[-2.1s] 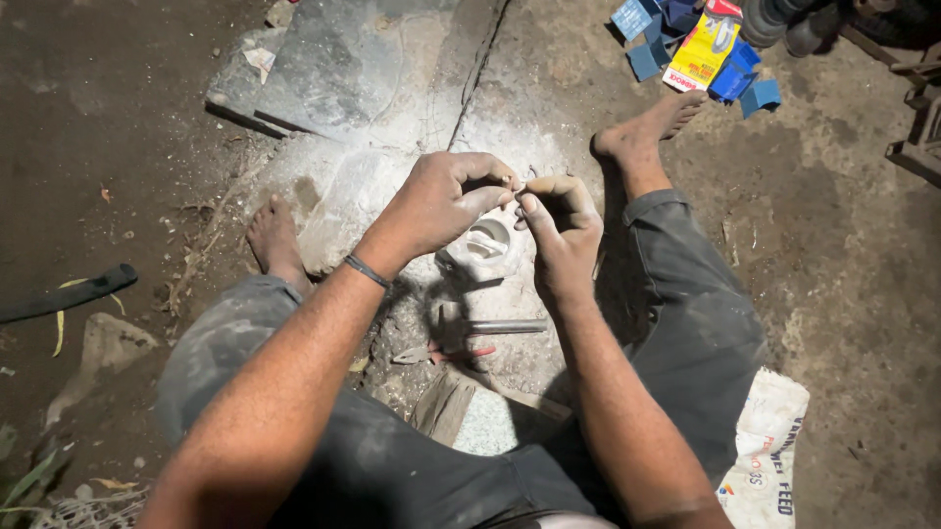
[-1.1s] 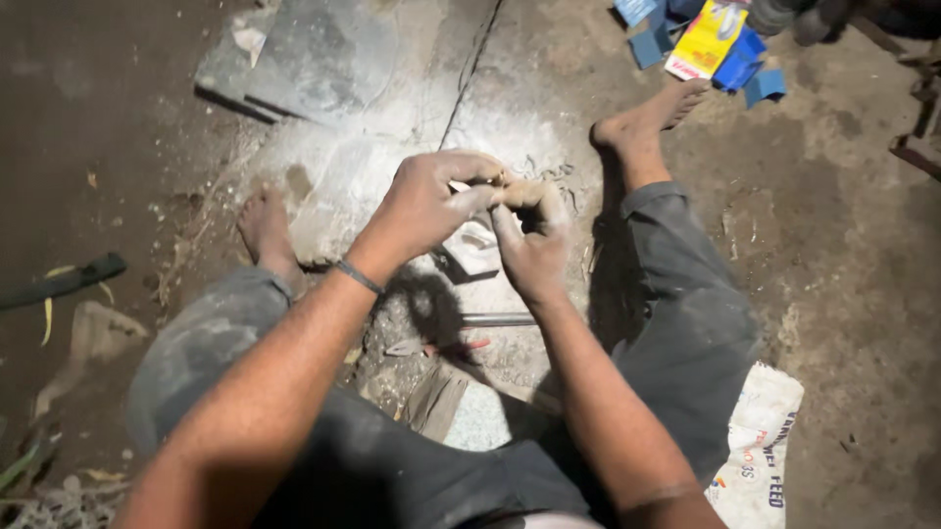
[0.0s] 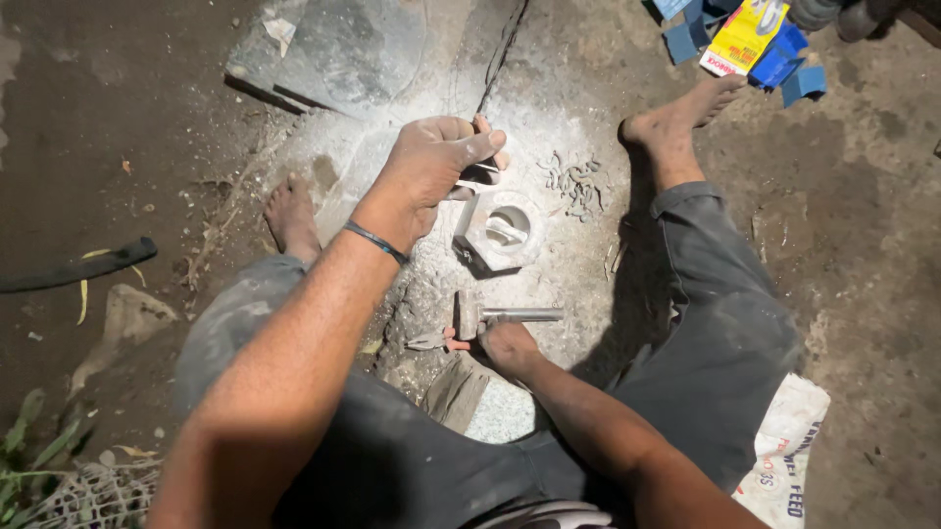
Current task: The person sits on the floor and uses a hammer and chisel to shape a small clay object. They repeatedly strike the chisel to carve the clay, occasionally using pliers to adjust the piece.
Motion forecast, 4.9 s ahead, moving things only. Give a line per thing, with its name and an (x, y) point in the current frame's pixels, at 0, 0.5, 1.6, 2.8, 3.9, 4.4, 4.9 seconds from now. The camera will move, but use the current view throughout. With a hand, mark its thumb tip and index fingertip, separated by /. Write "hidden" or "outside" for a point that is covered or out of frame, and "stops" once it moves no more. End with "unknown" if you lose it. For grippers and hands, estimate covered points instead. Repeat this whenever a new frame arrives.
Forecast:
red-handled pliers: (447, 341) (464, 348) (522, 197) (468, 240) (507, 305) stops
thin copper-coloured strip: (493, 144) (448, 110) (468, 107) (434, 111) (470, 140) hidden hidden
left hand: (498, 137)/(491, 153) (447, 96)/(449, 110) (464, 96)/(460, 101) (429, 84)/(433, 115) (454, 143)/(464, 135) (468, 137)/(461, 111) (483, 138)/(473, 130)
right hand: (479, 350)/(487, 349) (496, 358)/(505, 355) (509, 231)/(512, 215) (464, 275)/(465, 307) (500, 235)/(510, 218) (518, 216)/(532, 220) (523, 247)/(530, 242)

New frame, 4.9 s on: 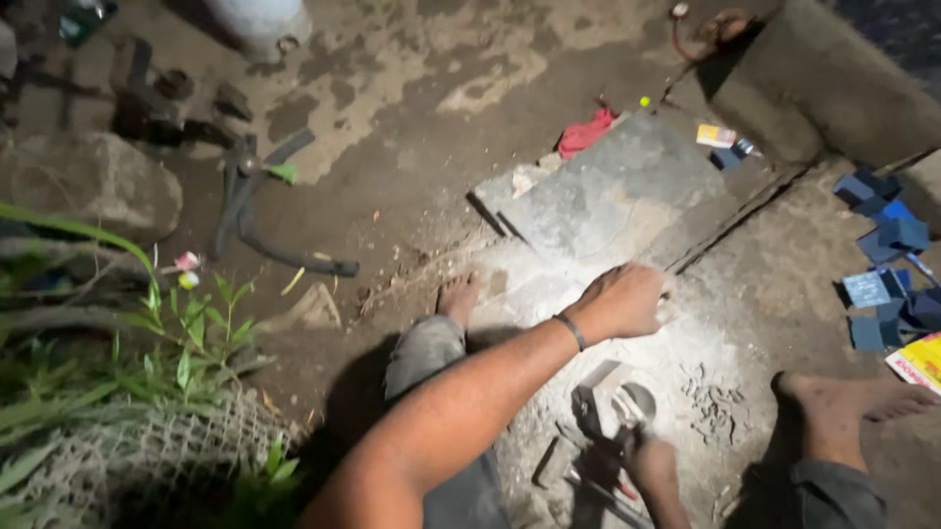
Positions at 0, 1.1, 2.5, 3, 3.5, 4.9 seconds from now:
left hand: (664, 320)/(656, 311) (659, 325)/(658, 316) (610, 347)/(612, 321) (595, 338)/(600, 311) (584, 337)/(589, 315) (626, 372)/(625, 366)
right hand: (639, 435)/(647, 435) (686, 439)/(700, 439) outside (699, 459)/(710, 463) (705, 501)/(697, 512) (623, 449)/(632, 448)

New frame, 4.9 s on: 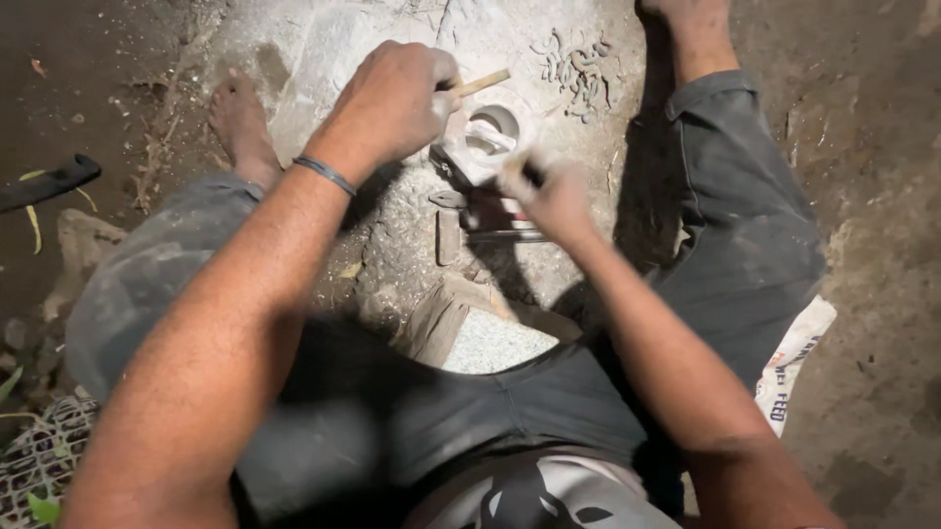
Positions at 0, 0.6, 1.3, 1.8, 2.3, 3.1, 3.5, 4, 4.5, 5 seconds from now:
metal-handled hammer: (473, 237) (471, 230) (518, 135) (486, 154) (504, 126) (528, 152) (619, 65) (566, 87) (561, 119) (544, 133)
thin copper-coloured strip: (479, 85) (452, 156) (446, 164) (449, 155) (449, 154) (450, 152) (454, 150) stops
left hand: (457, 102)/(453, 94) (435, 169)/(440, 164) (439, 182)/(440, 182) (437, 171)/(432, 173) (439, 152)/(429, 153) (452, 167)/(437, 158) stops
right hand: (503, 185)/(513, 178) (483, 246)/(494, 237) (503, 166)/(503, 178) (470, 181)/(478, 197) (496, 158)/(510, 179) (498, 163)/(493, 169) (555, 122)/(548, 145) (518, 141)/(521, 164) (506, 157)/(511, 166) (498, 161)/(499, 159)

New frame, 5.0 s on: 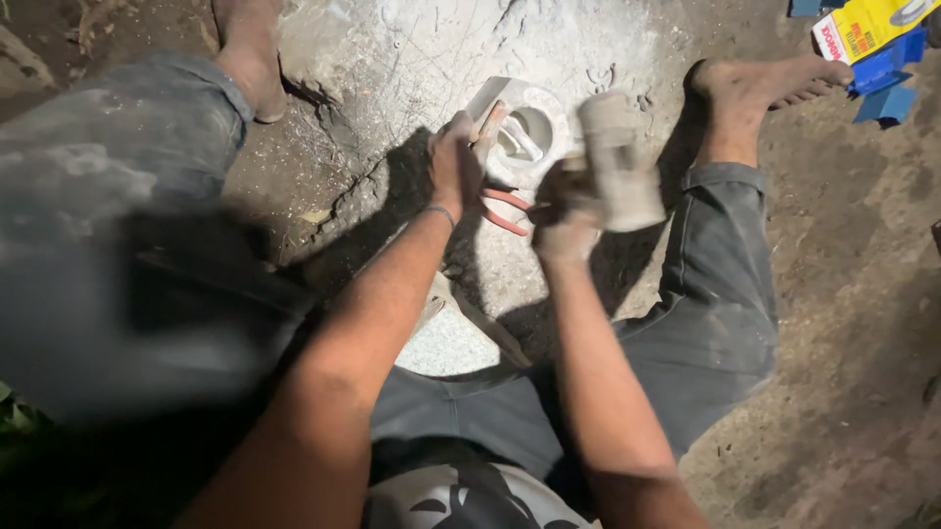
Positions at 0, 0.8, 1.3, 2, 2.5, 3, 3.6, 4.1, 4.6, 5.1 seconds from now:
metal-handled hammer: (606, 173) (516, 136) (525, 150) (556, 141) (551, 151) (523, 140) (559, 119) (584, 115) (580, 119) (591, 123)
thin copper-coloured strip: (490, 123) hidden hidden (489, 124) (489, 125) (474, 136) (484, 131) (493, 127) (487, 126) (494, 121)
left hand: (481, 143)/(468, 131) (484, 145)/(469, 140) (485, 152)/(471, 148) (492, 145)/(473, 145) (486, 140)/(468, 143) (476, 143)/(462, 151) (481, 152)/(461, 148) (477, 158)/(464, 148) (485, 154)/(472, 142) (482, 149)/(466, 132)
right hand: (541, 173)/(541, 170) (501, 158)/(511, 175) (511, 166)/(520, 155) (538, 157)/(539, 173) (545, 171)/(546, 142) (511, 160)/(508, 176) (545, 149)/(548, 162) (562, 156)/(563, 158) (553, 166)/(562, 171) (562, 169)/(573, 180)

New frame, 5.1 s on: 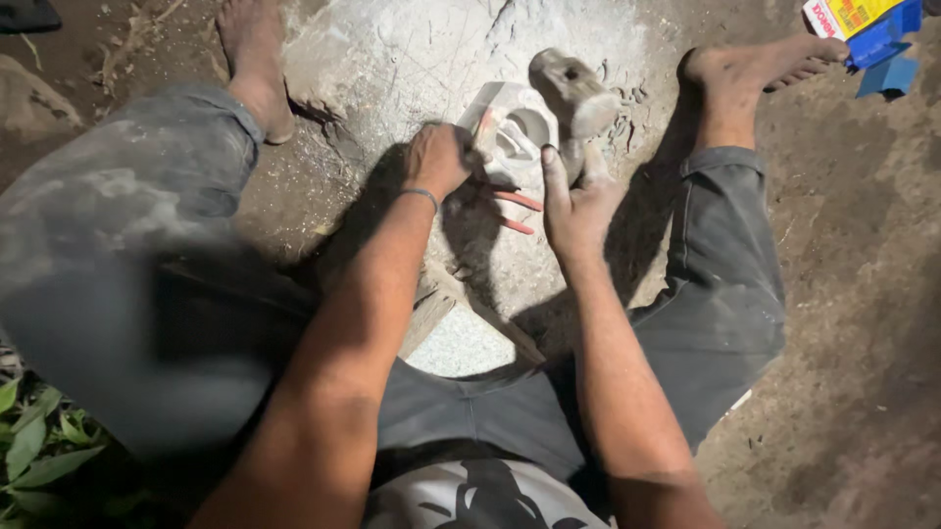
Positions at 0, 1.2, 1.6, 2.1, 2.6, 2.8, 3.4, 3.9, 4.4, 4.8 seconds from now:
metal-handled hammer: (575, 115) (501, 257) (463, 230) (463, 230) (463, 230) (463, 230) (463, 230) (463, 230) (463, 230) (458, 239)
thin copper-coloured strip: (482, 128) (530, 133) (639, 210) (575, 148) (556, 137) (550, 134) (542, 150) (539, 147) (459, 109) (465, 111)
left hand: (475, 156)/(457, 142) (521, 164)/(528, 170) (552, 241)/(583, 232) (446, 134)/(457, 115) (468, 81)/(454, 75) (457, 82)/(468, 57) (521, 142)/(538, 125) (533, 147)/(534, 131) (431, 117)/(440, 117) (447, 118)/(448, 116)
right hand: (548, 160)/(562, 169) (543, 227)/(551, 219) (644, 220)/(621, 212) (569, 166)/(579, 165) (519, 166)/(531, 166) (528, 156)/(536, 155) (539, 168)/(547, 150) (540, 158)/(553, 144) (499, 227)/(508, 213) (480, 247)/(490, 237)

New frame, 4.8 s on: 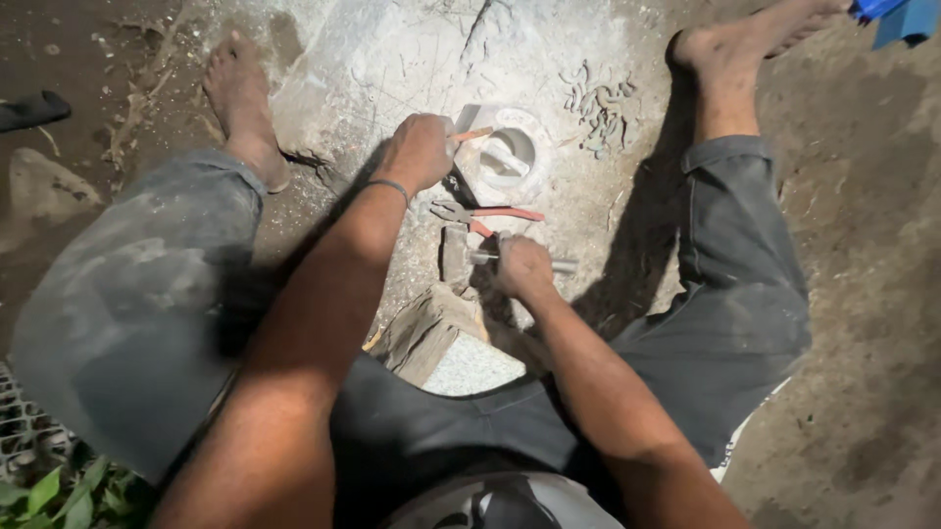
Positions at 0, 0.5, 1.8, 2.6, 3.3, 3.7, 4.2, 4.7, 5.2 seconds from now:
metal-handled hammer: (476, 257) (569, 164) (542, 141) (547, 124) (636, 145) (602, 115) (599, 118) (623, 117) (622, 109)
left hand: (451, 146)/(452, 143) (448, 146)/(447, 147) (456, 155)/(451, 153) (453, 157)/(450, 159) (446, 158)/(448, 158) (455, 158)/(452, 157) (448, 163)/(449, 160) (447, 166)/(448, 163) (457, 160)/(452, 158)
right hand: (498, 262)/(507, 251) (543, 190)/(530, 207) (534, 160)/(525, 193) (532, 161)/(526, 187) (563, 167)/(553, 194) (565, 166)/(546, 188) (567, 165)/(552, 189) (572, 165)/(564, 187) (575, 165)/(561, 183)

